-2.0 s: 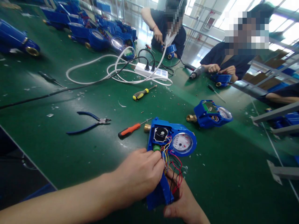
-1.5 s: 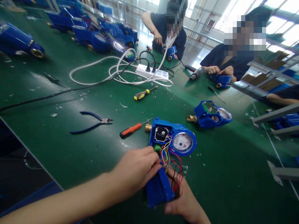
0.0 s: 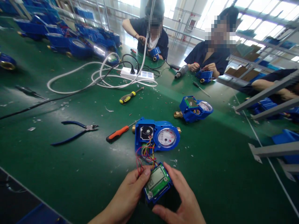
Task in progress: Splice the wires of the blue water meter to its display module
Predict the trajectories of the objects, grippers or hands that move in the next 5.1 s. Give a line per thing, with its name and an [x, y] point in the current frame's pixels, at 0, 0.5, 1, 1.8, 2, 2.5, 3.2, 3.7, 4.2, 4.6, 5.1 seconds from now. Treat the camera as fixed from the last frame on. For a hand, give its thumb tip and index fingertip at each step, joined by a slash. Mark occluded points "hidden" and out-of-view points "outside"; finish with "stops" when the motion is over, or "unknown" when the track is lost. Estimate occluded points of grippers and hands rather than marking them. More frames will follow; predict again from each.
blue display module with LCD: [157, 183] [157, 182] [156, 182] [154, 181] [153, 181] [153, 182] [156, 179] [170, 186] [171, 185] stops
blue water meter with open housing: [157, 136] [157, 136] [157, 136] [157, 136] [157, 136] [157, 136] [184, 149] [196, 159] stops
left hand: [151, 167]/[158, 166] [138, 161]/[155, 166] [141, 174]/[143, 174] [141, 175]/[143, 172] [141, 173]/[144, 166] [146, 166]/[146, 168] [167, 145]/[172, 128] [149, 175]/[153, 168] [163, 176]/[162, 181] [164, 172]/[160, 184] [167, 171]/[164, 175]
right hand: [155, 207]/[164, 164] [157, 204]/[163, 162] [155, 202]/[162, 163] [151, 198]/[161, 164] [149, 198]/[160, 165] [148, 203]/[159, 166] [154, 197]/[165, 166] [169, 201]/[178, 174] [170, 199]/[177, 175] [170, 200]/[177, 175] [168, 197]/[177, 176]

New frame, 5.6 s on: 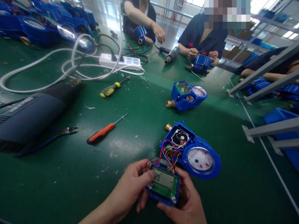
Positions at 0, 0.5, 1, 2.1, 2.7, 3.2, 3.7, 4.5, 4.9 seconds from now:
blue display module with LCD: [164, 184] [164, 185] [166, 185] [167, 183] [167, 181] [166, 181] [157, 172] [157, 167] [157, 167]
left hand: [158, 171]/[157, 176] [158, 170]/[159, 175] [159, 170]/[159, 175] [153, 165]/[162, 171] [159, 177]/[160, 170] [159, 169]/[158, 172] [148, 146]/[153, 156] [151, 163]/[154, 155] [151, 163]/[154, 155]
right hand: [160, 206]/[171, 169] [160, 206]/[170, 172] [162, 204]/[174, 173] [170, 213]/[175, 167] [164, 199]/[174, 170] [164, 198]/[172, 169] [154, 191]/[168, 160] [154, 182]/[167, 156] [153, 182]/[165, 157]

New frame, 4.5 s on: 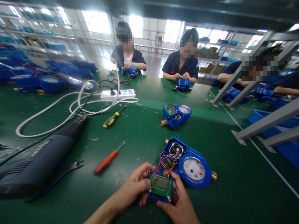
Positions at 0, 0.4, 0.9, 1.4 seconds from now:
right hand: [160, 202]/[168, 173] [159, 204]/[168, 175] [158, 204]/[169, 174] [158, 208]/[167, 178]

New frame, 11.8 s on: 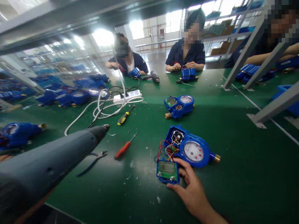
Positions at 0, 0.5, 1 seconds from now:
blue display module with LCD: [168, 170] [167, 173] [169, 178]
right hand: [170, 182]/[175, 161] [171, 189]/[177, 162] [171, 189]/[175, 165]

